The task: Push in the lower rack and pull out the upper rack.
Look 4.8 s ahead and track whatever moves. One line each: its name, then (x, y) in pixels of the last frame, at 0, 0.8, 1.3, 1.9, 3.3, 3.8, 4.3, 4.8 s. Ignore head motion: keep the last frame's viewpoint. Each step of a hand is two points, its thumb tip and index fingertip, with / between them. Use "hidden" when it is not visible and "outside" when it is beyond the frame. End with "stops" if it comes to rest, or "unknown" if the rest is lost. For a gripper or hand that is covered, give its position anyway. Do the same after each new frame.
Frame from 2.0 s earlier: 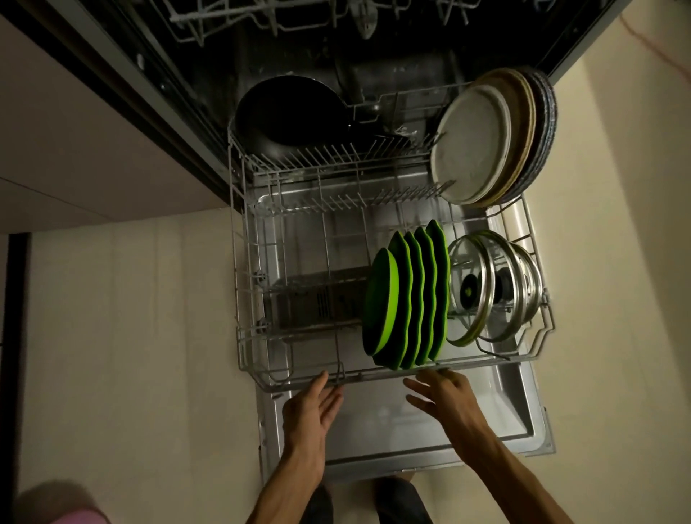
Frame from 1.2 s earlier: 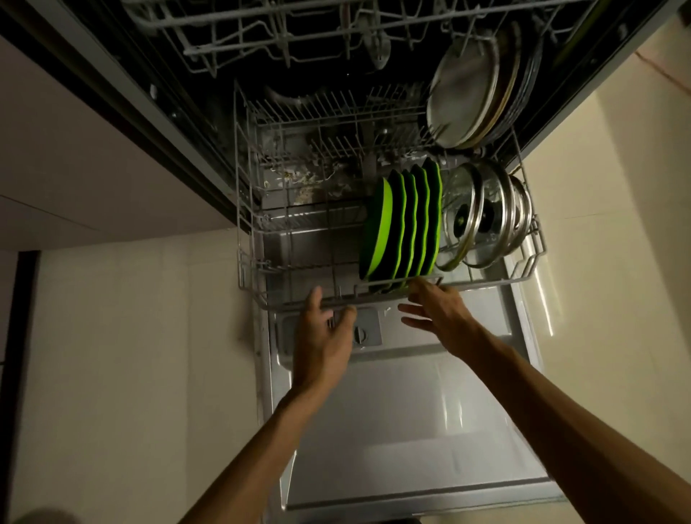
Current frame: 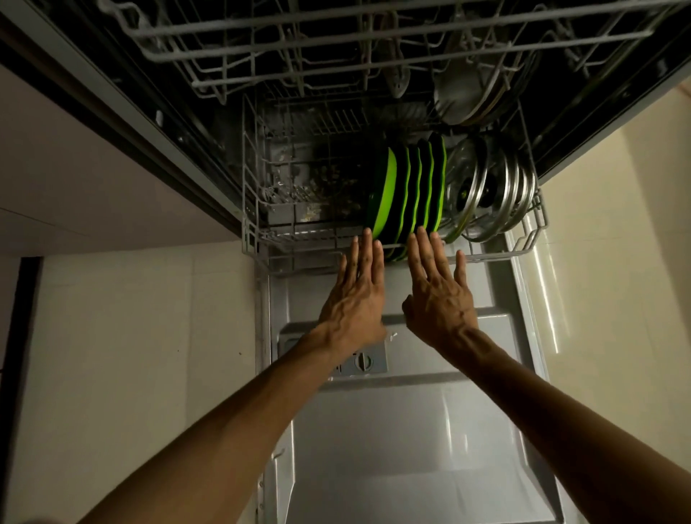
lower dishwasher rack with plates and lids: (387, 178) (382, 147) (380, 141) (380, 137) (394, 151) stops
upper grey wire dishwasher rack: (373, 38) (373, 38) (373, 38) (373, 38) (392, 57) (406, 105) (422, 181) (435, 249)
left hand: (378, 318)/(372, 239) (368, 255)/(369, 178) (370, 226)/(365, 155) (382, 223)/(378, 155) (350, 125)/(353, 129) (361, 250)/(359, 256) (400, 481)/(390, 434) outside
right hand: (416, 297)/(419, 234) (401, 238)/(409, 170) (393, 212)/(404, 142) (401, 194)/(399, 163) (469, 131)/(467, 126) (490, 265)/(484, 225) (542, 465)/(509, 406) outside

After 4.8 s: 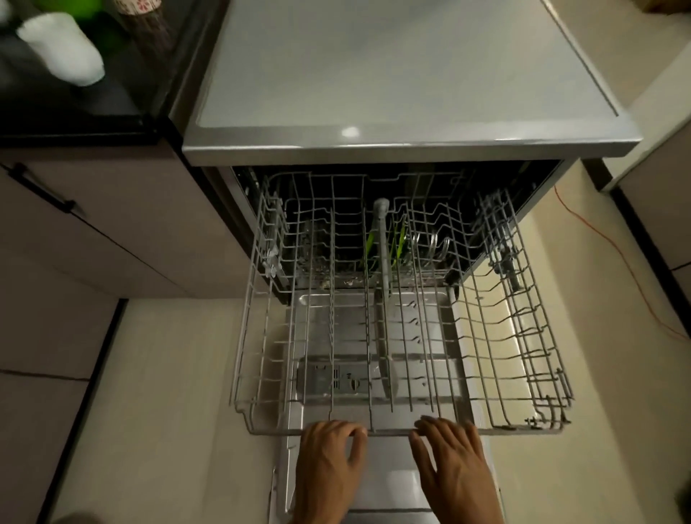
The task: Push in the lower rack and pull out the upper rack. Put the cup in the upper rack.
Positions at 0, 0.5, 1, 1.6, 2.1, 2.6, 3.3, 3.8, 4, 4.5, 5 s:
left hand: (365, 429)/(367, 425) (362, 449)/(357, 421) (363, 461)/(351, 412) outside/(234, 453) unknown
right hand: (418, 426)/(414, 437) (430, 465)/(414, 421) (398, 468)/(405, 418) outside/(406, 448) unknown

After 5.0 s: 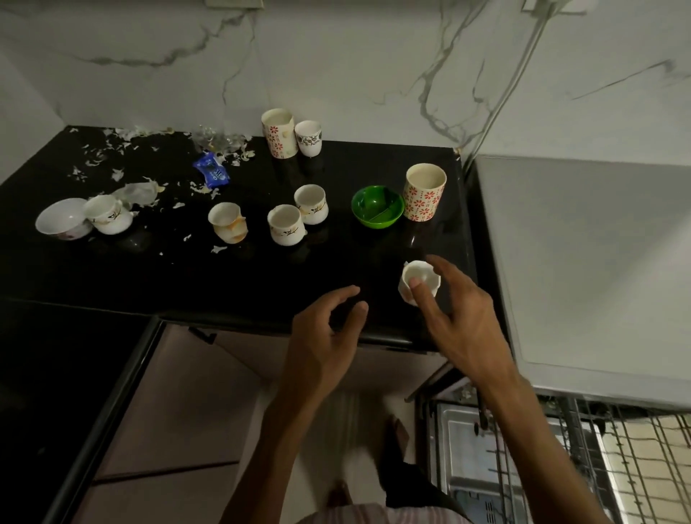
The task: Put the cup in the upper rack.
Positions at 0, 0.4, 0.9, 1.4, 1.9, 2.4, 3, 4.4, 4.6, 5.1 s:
cream mug with red flowers and base label: (423, 192) (423, 192) (423, 191) (432, 188) (387, 186) (367, 202) (446, 235) (584, 453) (592, 481) (596, 491)
left hand: (363, 304)/(357, 286) (385, 230)/(379, 219) (376, 198)/(372, 190) (379, 197)/(377, 188) (389, 216)/(376, 178) (381, 205)/(371, 192) (464, 220)/(451, 228) (538, 412)/(569, 439) (543, 441)/(583, 479) (560, 460)/(583, 484)
right hand: (416, 283)/(425, 258) (422, 206)/(426, 189) (419, 200)/(429, 191) (419, 188)/(439, 188) (371, 192)/(389, 189) (371, 217)/(389, 186) (429, 267)/(481, 221) (592, 460)/(652, 450) (586, 479)/(658, 482) (582, 486)/(653, 495)

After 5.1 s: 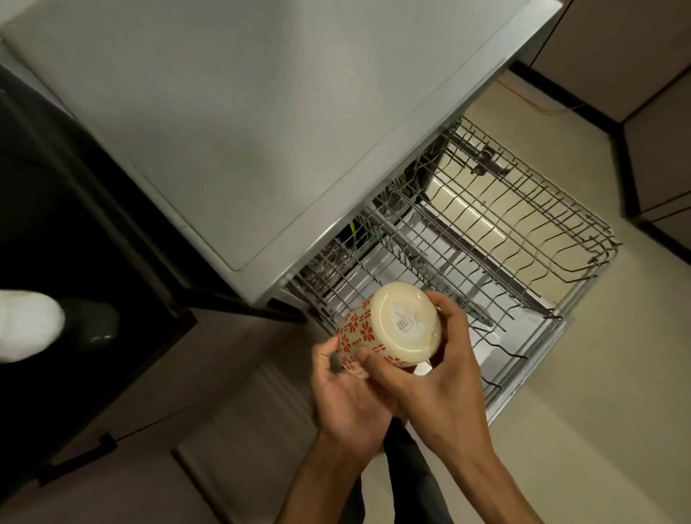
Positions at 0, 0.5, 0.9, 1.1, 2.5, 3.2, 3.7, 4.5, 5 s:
cream mug with red flowers and base label: (389, 330) (375, 254) (346, 232) (343, 229) (337, 228) (332, 231) (337, 231) (343, 232) (342, 241)
left hand: (348, 331)/(387, 321) (347, 268)/(357, 265) (333, 229)/(338, 231) (332, 225)/(332, 227) (329, 227)/(321, 225) unknown
right hand: (359, 361)/(417, 294) (356, 275)/(386, 233) (331, 240)/(354, 209) (327, 234)/(349, 205) (324, 236)/(340, 208) (322, 239)/(338, 202) (335, 238)/(347, 207) (340, 245)/(350, 210) (359, 256)/(372, 224)

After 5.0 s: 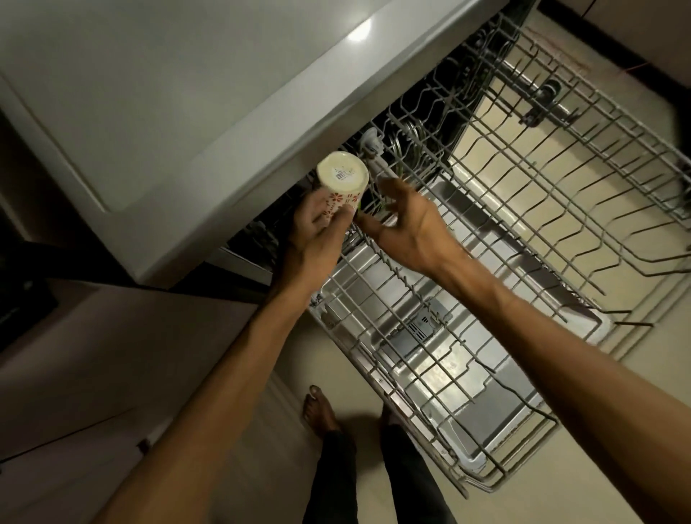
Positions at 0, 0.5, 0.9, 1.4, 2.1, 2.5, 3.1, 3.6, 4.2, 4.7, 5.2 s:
left hand: (345, 209)/(325, 185) (298, 312)/(272, 248) outside unknown
right hand: (361, 220)/(383, 176) (382, 285)/(397, 208) unknown

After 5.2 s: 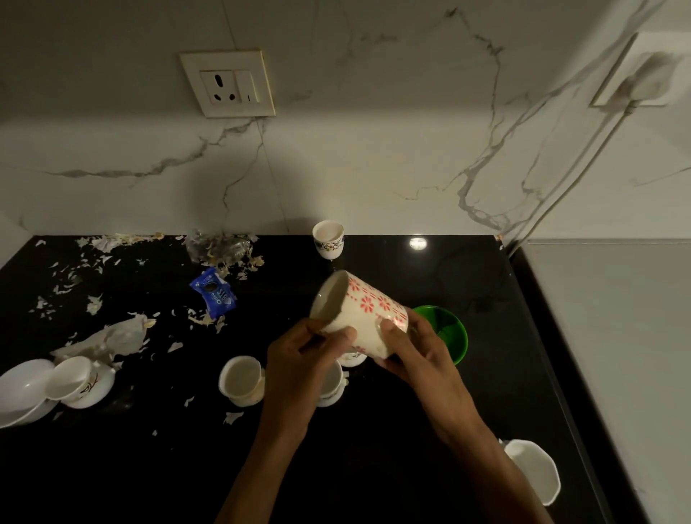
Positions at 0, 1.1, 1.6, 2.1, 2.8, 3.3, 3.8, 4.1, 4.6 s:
cream mug with red flowers and broken handle: (360, 313) (508, 416) (536, 451) (553, 500) outside outside outside outside outside
left hand: (352, 336)/(349, 326) (488, 422)/(475, 413) (493, 450)/(484, 426) (493, 483)/(500, 461) outside outside outside outside outside
right hand: (391, 330)/(388, 310) (517, 453)/(532, 377) outside/(578, 400) outside/(597, 463) outside outside outside outside outside

